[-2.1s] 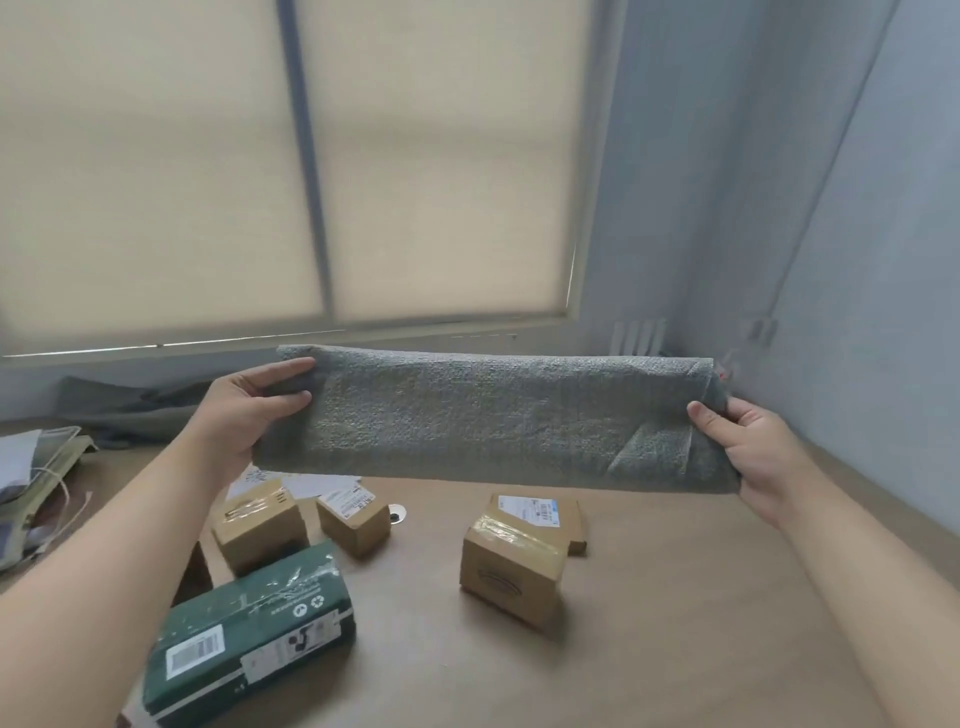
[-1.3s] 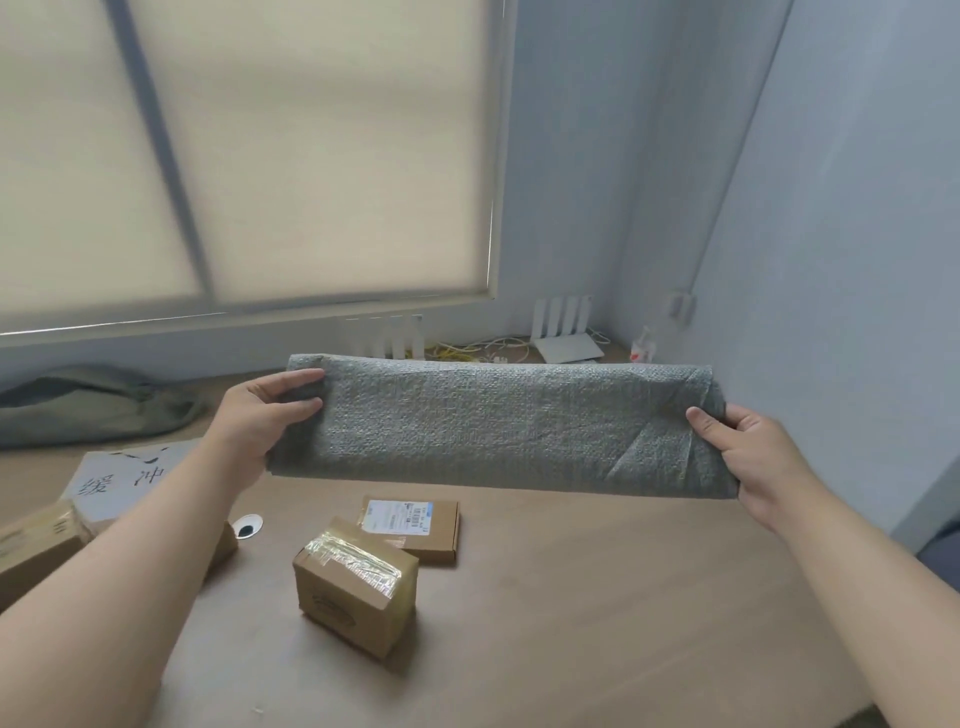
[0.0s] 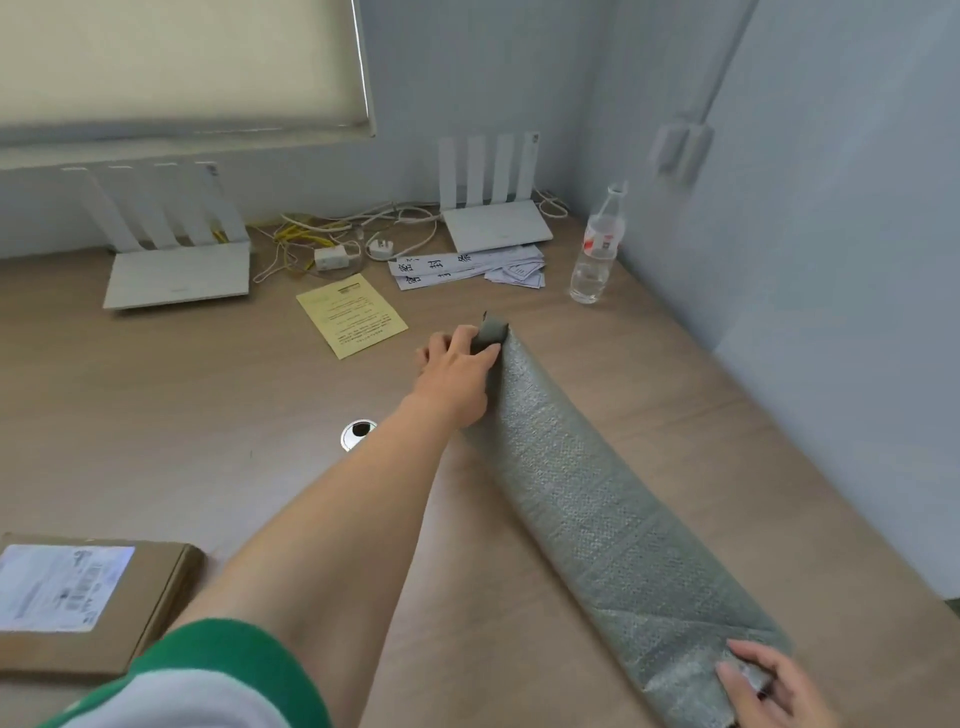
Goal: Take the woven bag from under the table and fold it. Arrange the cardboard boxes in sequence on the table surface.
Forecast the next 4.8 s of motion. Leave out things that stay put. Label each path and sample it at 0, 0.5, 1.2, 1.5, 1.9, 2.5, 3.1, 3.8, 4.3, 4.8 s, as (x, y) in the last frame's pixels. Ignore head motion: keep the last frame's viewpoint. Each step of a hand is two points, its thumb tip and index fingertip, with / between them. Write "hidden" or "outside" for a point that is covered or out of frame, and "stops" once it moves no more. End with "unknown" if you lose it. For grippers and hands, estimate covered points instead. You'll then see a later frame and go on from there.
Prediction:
folded grey-green woven bag: (607, 525) (598, 514) (596, 509) (593, 506) (591, 509) (563, 477) stops
flat cardboard box with blue-white label: (82, 603) (82, 603) (82, 603) (82, 603) (82, 603) (82, 603) (82, 603) (91, 606) (95, 634) (189, 632)
left hand: (471, 388)/(497, 347) (518, 402)/(531, 364) (559, 428)/(559, 390) (542, 411)/(539, 371) (540, 407)/(528, 371) (349, 568)/(345, 491) outside outside outside outside/(80, 634)
right hand: (708, 664)/(717, 658) (686, 577)/(671, 569) (576, 535)/(603, 497) (618, 576)/(647, 552) (617, 599)/(653, 561) (592, 596)/(618, 564) (78, 602)/(99, 545) (91, 664)/(99, 620) (129, 560)/(193, 523) (198, 669)/(231, 568)

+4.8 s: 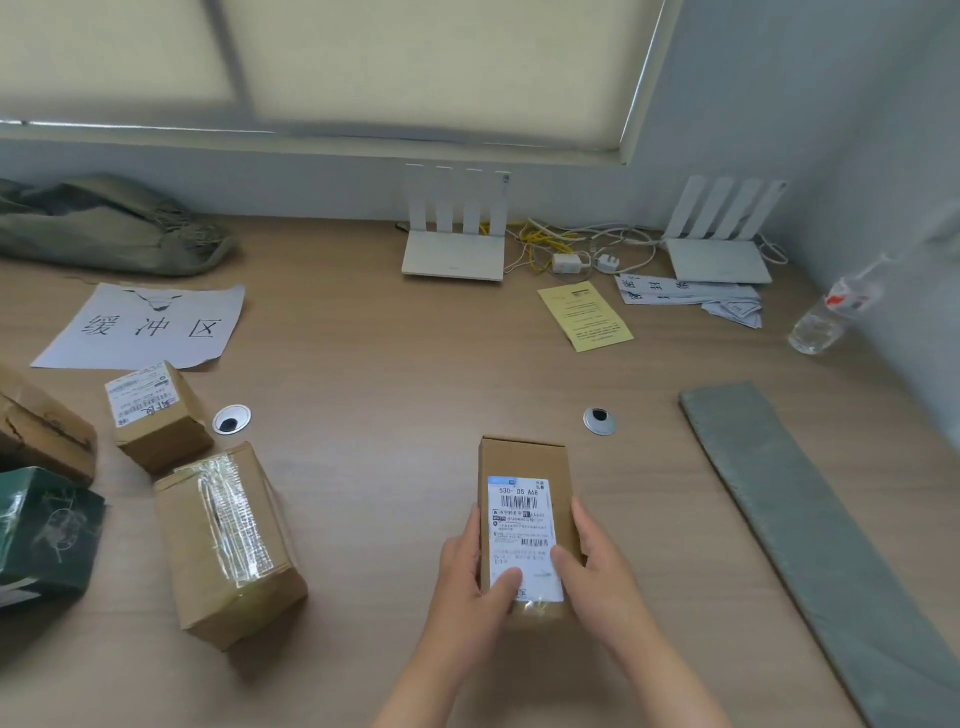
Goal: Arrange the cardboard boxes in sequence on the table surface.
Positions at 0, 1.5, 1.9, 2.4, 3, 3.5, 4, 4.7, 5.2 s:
flat cardboard box with blue-white label: (525, 525) (566, 460) stops
thick taped cardboard box with white label: (230, 543) (230, 543) (230, 543) (229, 552) (362, 517) (394, 510) (429, 506) (468, 470) (490, 437)
left hand: (515, 576)/(499, 501) (500, 513)/(466, 438) (221, 550)/(185, 487) (197, 614)/(178, 572) (291, 621)/(259, 526) (312, 516)/(311, 517) (405, 600)/(358, 560) (461, 510)/(430, 484) (483, 462)/(456, 437)
right hand: (551, 551)/(556, 490) (488, 476)/(503, 432) (273, 523)/(296, 483) (254, 570)/(205, 551) (350, 584)/(393, 522) (421, 543)/(441, 498) (431, 558)/(438, 522) (485, 510)/(513, 501) (511, 462)/(531, 445)

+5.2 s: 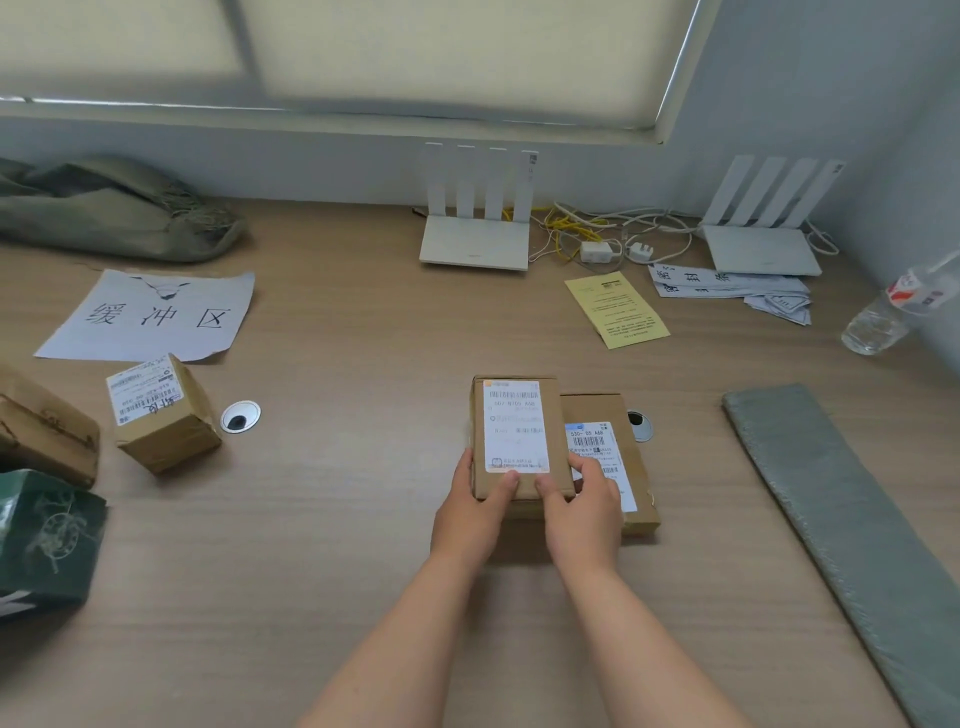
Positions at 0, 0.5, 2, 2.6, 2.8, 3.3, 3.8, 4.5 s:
slim box with blue tape and marked label: outside outside outside outside outside outside (502, 715) (667, 648)
left hand: (512, 472)/(482, 442) (492, 539)/(461, 487) outside outside outside outside/(101, 671) outside/(432, 687) (677, 711)/(645, 659)
right hand: (543, 473)/(565, 455) (546, 511)/(551, 476) outside outside outside outside outside/(579, 697) (699, 689)/(681, 627)

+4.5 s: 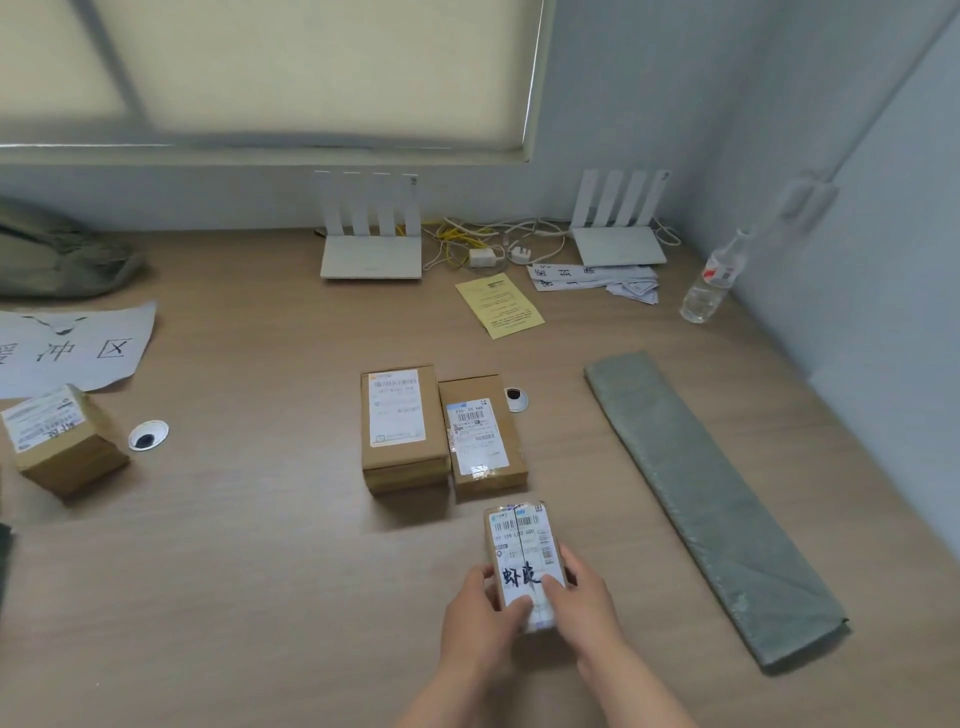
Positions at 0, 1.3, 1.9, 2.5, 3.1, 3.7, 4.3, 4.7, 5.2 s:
slim box with blue tape and marked label: (525, 563) (512, 528) stops
green cardboard box: (5, 555) (5, 555) (5, 555) (84, 560) (99, 571) (116, 491) (170, 504) (227, 518) (351, 569)
left hand: (528, 604)/(506, 573) (135, 626)/(134, 572) outside outside outside outside outside outside outside
right hand: (549, 588)/(534, 544) (231, 616)/(249, 561) outside outside outside outside outside outside (163, 614)/(242, 581)

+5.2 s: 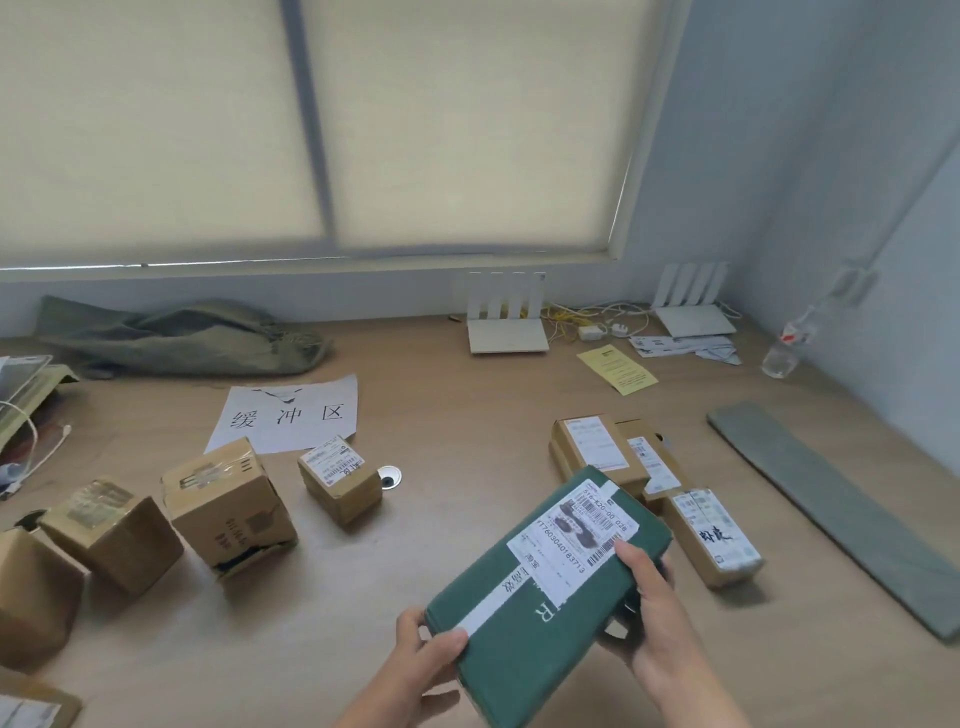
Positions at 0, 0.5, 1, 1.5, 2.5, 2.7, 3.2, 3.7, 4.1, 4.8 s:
green cardboard box: (547, 593) (625, 602) (658, 597) (662, 583) (684, 562) stops
small cardboard box with marked label: (341, 480) (341, 480) (341, 480) (341, 480) (341, 480) (338, 476) (355, 487) (381, 502) (426, 504) (508, 537)
left hand: (466, 661)/(457, 622) (653, 678)/(621, 593) (712, 664)/(680, 604) (712, 633)/(677, 593) (323, 505)/(305, 484) (324, 494)/(312, 485) (341, 520)/(332, 504) (359, 509)/(337, 499) (402, 510)/(378, 515) (501, 573)/(471, 511)
right hand: (609, 546)/(622, 537) (668, 594)/(661, 567) (733, 618)/(726, 583) (743, 603)/(738, 577) (358, 491)/(360, 465) (350, 482)/(368, 453) (350, 493)/(367, 483) (396, 533)/(407, 512) (447, 525)/(434, 499) (536, 538)/(517, 499)

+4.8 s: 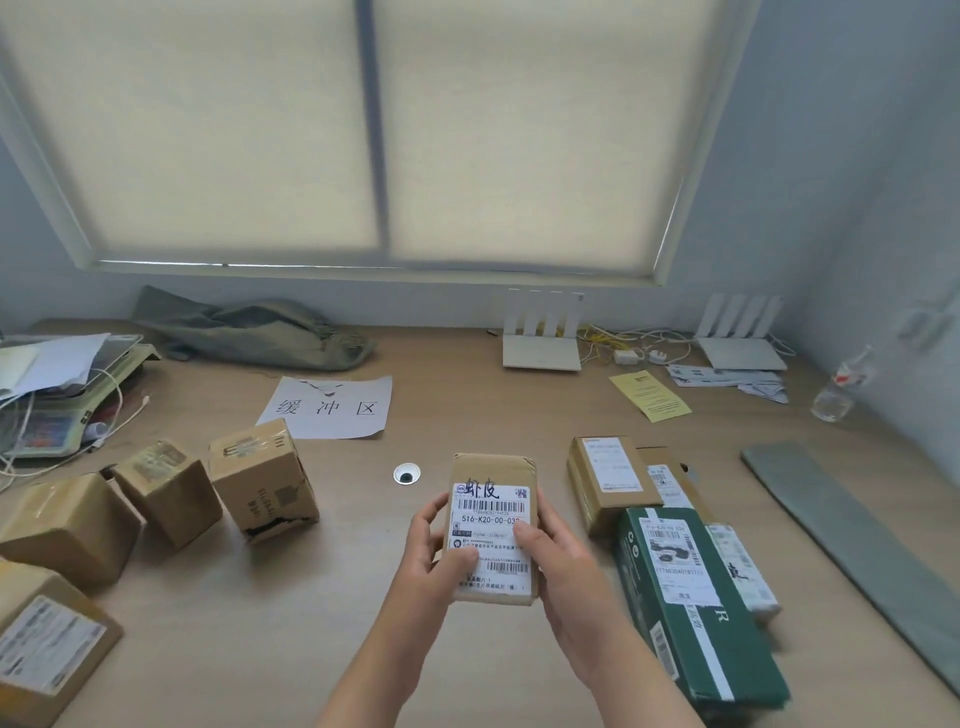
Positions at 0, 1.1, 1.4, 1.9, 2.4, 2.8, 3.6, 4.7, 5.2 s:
small cardboard box with marked label: (492, 528) (745, 582) (863, 630) (855, 688) (813, 675) (798, 664) (861, 685) hidden hidden
printed cardboard box with torn edge: (264, 479) (264, 479) (264, 479) (264, 479) (264, 479) (264, 479) (264, 479) (264, 479) (291, 478)
left hand: (476, 556)/(460, 499) (734, 602)/(704, 543) (860, 652)/(825, 590) outside/(834, 706) outside/(780, 696) (806, 707)/(786, 717) (707, 658)/(715, 643) (188, 519)/(192, 499) (209, 478)/(216, 453)
right hand: (515, 530)/(501, 492) (781, 597)/(768, 555) (895, 646)/(867, 605) (885, 715)/(857, 676) (843, 715)/(815, 669) (824, 702)/(801, 669) (749, 615)/(738, 590) (274, 507)/(264, 491) (253, 462)/(262, 436)

